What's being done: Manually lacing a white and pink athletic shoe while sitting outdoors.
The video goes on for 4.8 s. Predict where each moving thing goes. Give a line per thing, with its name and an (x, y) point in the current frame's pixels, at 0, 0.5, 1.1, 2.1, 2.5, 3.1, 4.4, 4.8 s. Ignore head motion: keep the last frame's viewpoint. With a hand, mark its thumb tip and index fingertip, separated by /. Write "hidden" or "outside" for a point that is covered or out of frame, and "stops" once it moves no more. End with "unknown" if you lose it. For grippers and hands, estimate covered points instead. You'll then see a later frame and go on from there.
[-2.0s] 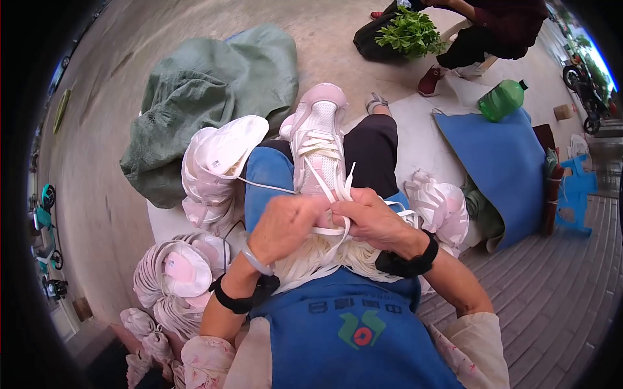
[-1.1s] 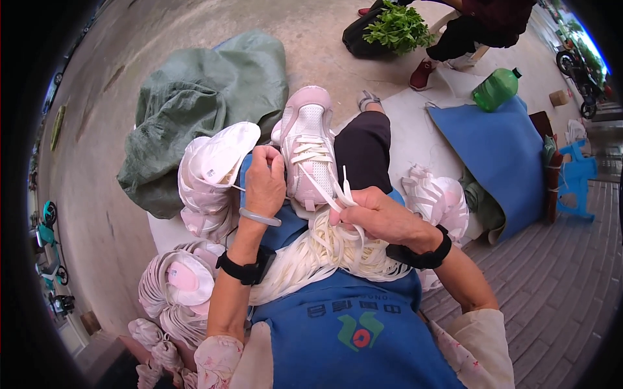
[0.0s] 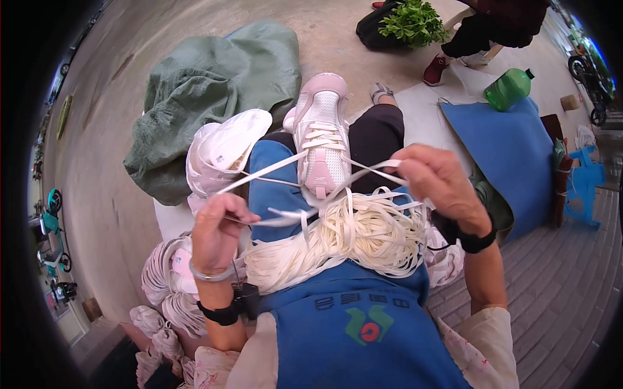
white and pink athletic shoe: (322, 134) (300, 143) (323, 132) stops
white flat shoelace: (321, 156) (301, 158) (322, 152) (324, 148) (323, 145) (323, 145) stops
left hand: (216, 200)/(233, 209) (95, 241)/(96, 230) (306, 174)/(307, 169) (301, 159)/(301, 154) (303, 160)/(302, 157) (307, 159)/(306, 156) stops
right hand: (404, 165)/(394, 169) (567, 126)/(557, 103) (343, 189)/(340, 186) (345, 200)/(350, 201) (346, 201)/(350, 202) (346, 201)/(351, 202) (340, 160)/(344, 160) (335, 158)/(334, 154)

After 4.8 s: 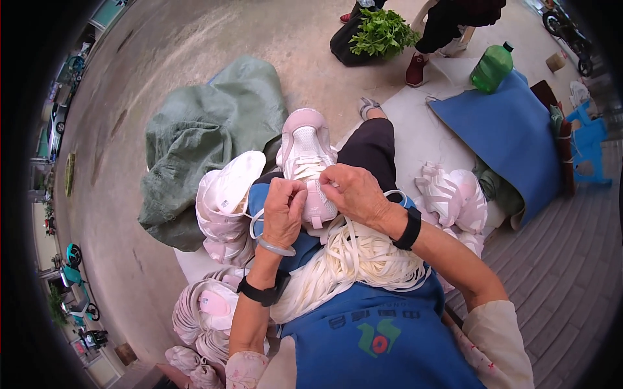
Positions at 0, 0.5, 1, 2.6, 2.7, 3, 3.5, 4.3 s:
white flat shoelace: (310, 173) (312, 169) (309, 172) (323, 180) (322, 179) (327, 187) (312, 189) (311, 173)
left hand: (302, 193)/(302, 188) (304, 189)/(303, 185) (313, 196)/(312, 187) (301, 195)/(302, 190) (300, 197)/(302, 192) (292, 203)/(296, 199) (206, 313)/(213, 306) (302, 190)/(303, 183)
right hand: (326, 187)/(326, 182) (322, 186)/(324, 181) (332, 188)/(335, 183) (362, 182)/(366, 177) (365, 174)/(369, 169) (369, 197)/(370, 196) (356, 194)/(358, 189) (321, 195)/(329, 185)

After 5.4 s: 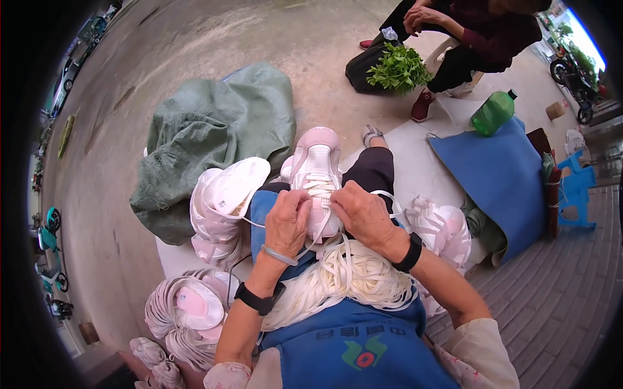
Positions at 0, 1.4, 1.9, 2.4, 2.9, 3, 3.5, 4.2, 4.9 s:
white and pink athletic shoe: (317, 181) (316, 178) (314, 178) (312, 177) (311, 175) (311, 174) (327, 188) (324, 194) (329, 188)
white flat shoelace: (319, 193) (316, 190) (314, 189) (314, 190) (309, 188) (308, 188) (320, 204) (315, 212) (329, 204)
left hand: (308, 204)/(307, 200) (308, 208)/(308, 201) (307, 208)/(307, 200) (303, 209)/(300, 203) (287, 208)/(278, 214) (297, 205)/(283, 214) (211, 200)/(232, 201) (163, 272)/(190, 310) (120, 259)/(124, 257)
right hand: (335, 205)/(336, 201) (327, 202)/(326, 199) (323, 210)/(321, 201) (309, 211)/(306, 199) (310, 207)/(310, 196) (310, 207)/(311, 196) (277, 258)/(273, 240) (279, 305)/(264, 284) (483, 184)/(474, 188)

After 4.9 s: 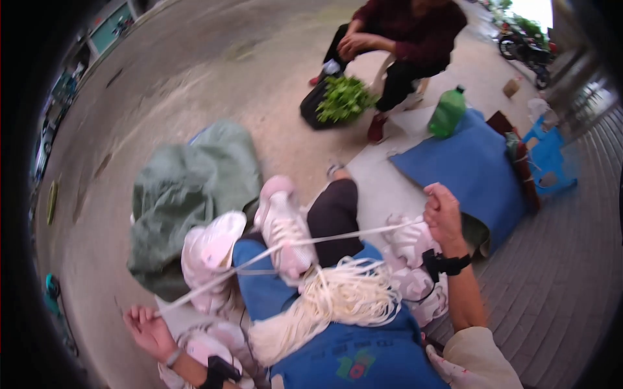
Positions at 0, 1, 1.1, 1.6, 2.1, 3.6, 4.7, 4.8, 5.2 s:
left hand: (127, 319)/(131, 317) (268, 247)/(263, 249) (264, 251)/(260, 251) (237, 256)/(234, 244) (267, 261)/(269, 261) (268, 253)/(267, 253) (271, 258)/(273, 245) (269, 261)/(271, 250) (276, 251)/(277, 249)
right hand: (433, 186)/(425, 192) (315, 252)/(316, 247) (321, 247)/(319, 244) (323, 235)/(325, 227) (330, 250)/(334, 245) (312, 237)/(316, 237) (308, 260)/(314, 246) (306, 260)/(311, 250) (306, 252)/(307, 241)

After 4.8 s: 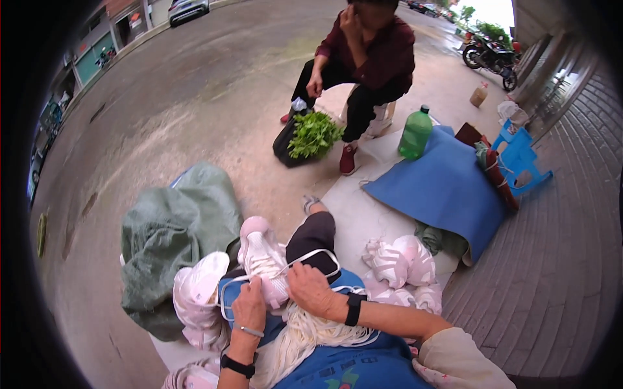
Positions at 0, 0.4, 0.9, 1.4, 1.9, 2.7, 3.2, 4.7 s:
left hand: (257, 291)/(258, 281) (261, 282)/(262, 280) (284, 280)/(282, 274) (288, 275)/(285, 273) (299, 358)/(296, 358) (282, 300)/(294, 311) (278, 306)/(288, 314) (280, 301)/(290, 306)
right hand: (291, 289)/(295, 278) (291, 281)/(291, 270) (297, 279)/(294, 273) (295, 277)/(292, 269) (279, 316)/(267, 305) (307, 348)/(298, 342) (285, 275)/(286, 270) (286, 270)/(286, 264)

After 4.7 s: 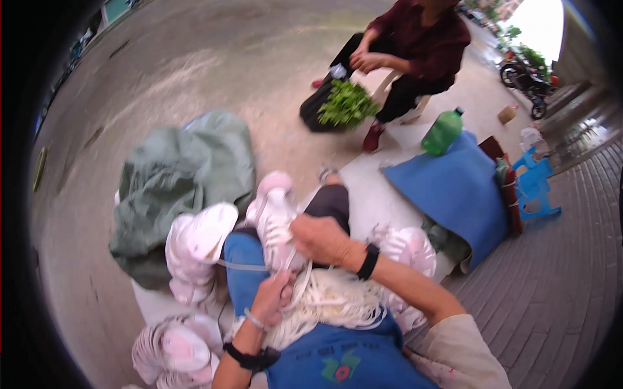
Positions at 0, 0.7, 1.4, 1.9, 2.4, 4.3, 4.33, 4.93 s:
white and pink athletic shoe: (280, 224) (277, 227) (276, 226) (279, 227) (261, 236) (267, 236) (266, 236) (277, 227)
white flat shoelace: (284, 243) (275, 255) (283, 262) (285, 265) (263, 250) (278, 270) (277, 270) (265, 257)
left hand: (285, 272)/(294, 279) (250, 272)/(254, 284) (303, 312)/(310, 326) (275, 302)/(285, 314) (149, 288)/(167, 300) (297, 370)/(322, 371) (299, 369)/(323, 370) (213, 256)/(217, 260)
right hand: (298, 241)/(300, 234) (303, 246)/(302, 241) (299, 288)/(285, 276) (313, 280)/(300, 267) (342, 218)/(327, 221) (289, 296)/(274, 269) (287, 295)/(270, 267) (304, 245)/(308, 242)

